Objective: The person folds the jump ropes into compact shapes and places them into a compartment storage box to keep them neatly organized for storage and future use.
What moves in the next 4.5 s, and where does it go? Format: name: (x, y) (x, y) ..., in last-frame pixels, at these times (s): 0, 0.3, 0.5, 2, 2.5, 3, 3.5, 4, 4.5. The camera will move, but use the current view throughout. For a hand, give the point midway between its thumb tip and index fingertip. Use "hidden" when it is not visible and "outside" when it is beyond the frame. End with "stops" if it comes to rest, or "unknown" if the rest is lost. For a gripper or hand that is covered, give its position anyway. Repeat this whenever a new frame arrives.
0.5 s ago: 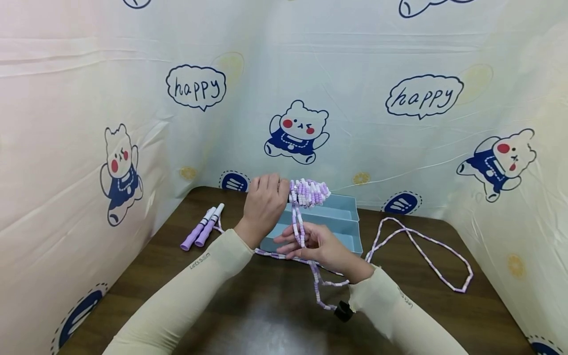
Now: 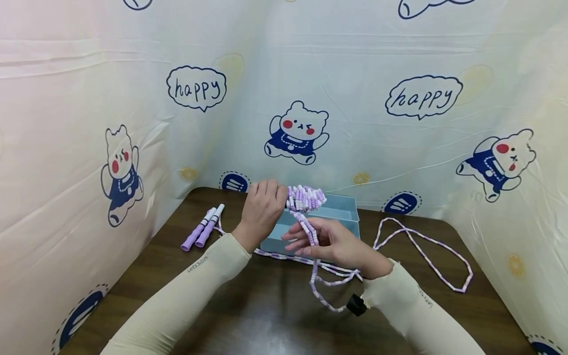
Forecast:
coiled purple and white beaded jump rope: (302, 198) (303, 203) (303, 207) (317, 236) (314, 221) (306, 203) (302, 196) (293, 189) (296, 190)
left hand: (272, 192) (274, 197) (276, 201) (293, 220) (291, 209) (281, 194) (274, 189) (265, 183) (267, 182)
right hand: (287, 243) (298, 233) (303, 218) (312, 193) (303, 206) (298, 220) (281, 226) (280, 231) (284, 231)

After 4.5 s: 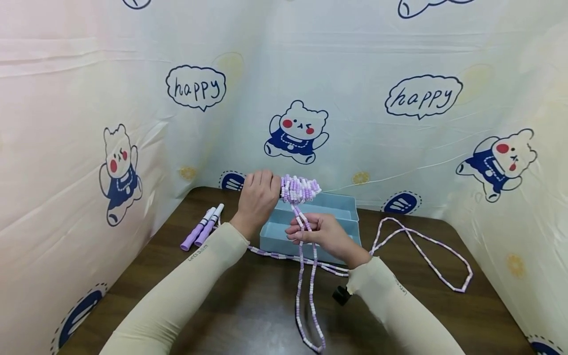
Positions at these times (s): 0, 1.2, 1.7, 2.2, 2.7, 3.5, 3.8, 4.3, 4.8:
coiled purple and white beaded jump rope: (296, 189) (295, 198) (300, 210) (303, 218) (306, 225) (310, 231) (308, 226) (308, 224) (301, 206)
left hand: (266, 181) (267, 193) (272, 204) (277, 208) (281, 214) (287, 214) (286, 212) (287, 210) (278, 199)
right hand: (283, 231) (302, 222) (312, 201) (316, 191) (317, 192) (314, 202) (312, 210) (302, 209) (303, 221)

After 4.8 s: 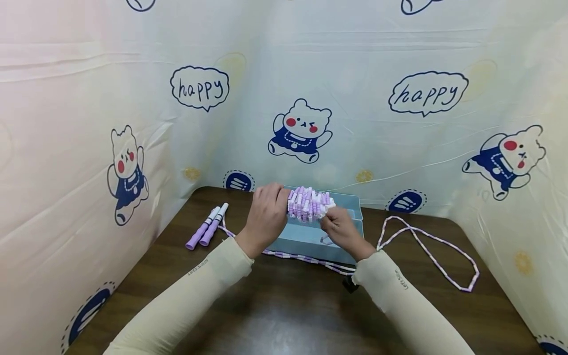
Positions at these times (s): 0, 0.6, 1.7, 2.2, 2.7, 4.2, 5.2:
coiled purple and white beaded jump rope: (305, 204) (303, 192) (294, 189) (287, 185) (284, 189) (299, 213) (307, 228)
left hand: (282, 198) (276, 187) (267, 180) (260, 179) (254, 182) (271, 203) (283, 214)
right hand: (307, 219) (301, 209) (301, 238) (303, 245) (306, 231) (316, 207) (317, 185)

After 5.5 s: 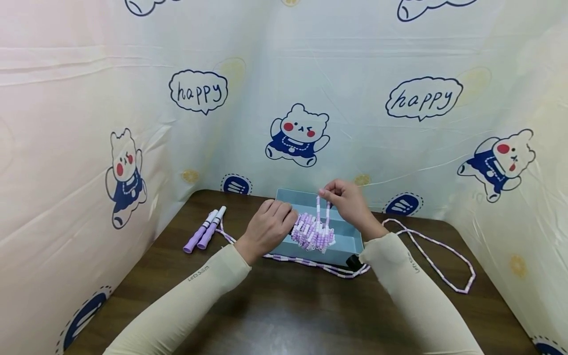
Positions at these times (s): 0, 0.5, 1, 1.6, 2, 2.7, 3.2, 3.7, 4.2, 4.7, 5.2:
coiled purple and white beaded jump rope: (308, 232) (309, 224) (304, 211) (299, 198) (305, 199) (307, 198) (310, 197) (314, 198) (319, 200) (327, 199) (326, 198)
left hand: (286, 216) (287, 210) (282, 202) (275, 198) (278, 200) (281, 202) (286, 207) (285, 218) (273, 211) (264, 219) (261, 224)
right hand: (312, 194) (308, 201) (312, 200) (312, 205) (304, 203) (305, 200) (310, 197) (318, 194) (325, 193) (329, 194) (324, 192)

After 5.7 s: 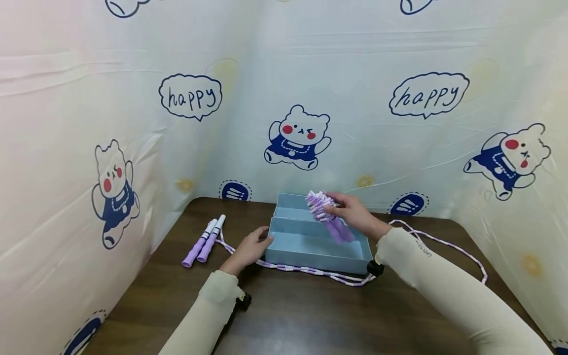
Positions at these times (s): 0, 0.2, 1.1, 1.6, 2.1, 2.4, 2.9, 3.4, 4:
coiled purple and white beaded jump rope: (324, 210) (323, 210) (318, 204) (315, 210) (314, 215) (313, 215) (314, 214) (316, 214) (318, 213)
right hand: (316, 201) (314, 200) (304, 197) (301, 204) (302, 208) (304, 210) (303, 207) (306, 206) (310, 205)

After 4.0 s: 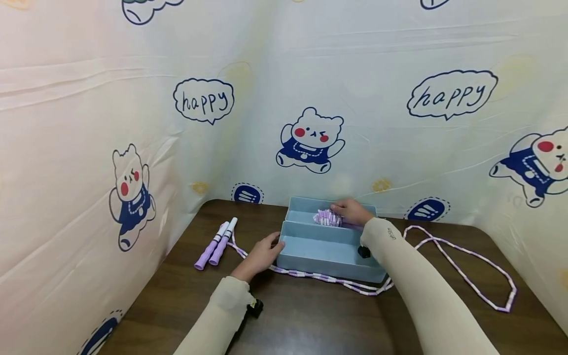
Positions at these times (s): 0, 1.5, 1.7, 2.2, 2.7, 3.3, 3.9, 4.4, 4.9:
right hand: (323, 210) (344, 227) (349, 232) (349, 250) (346, 272) (339, 288) (338, 290) (334, 290) (325, 285)

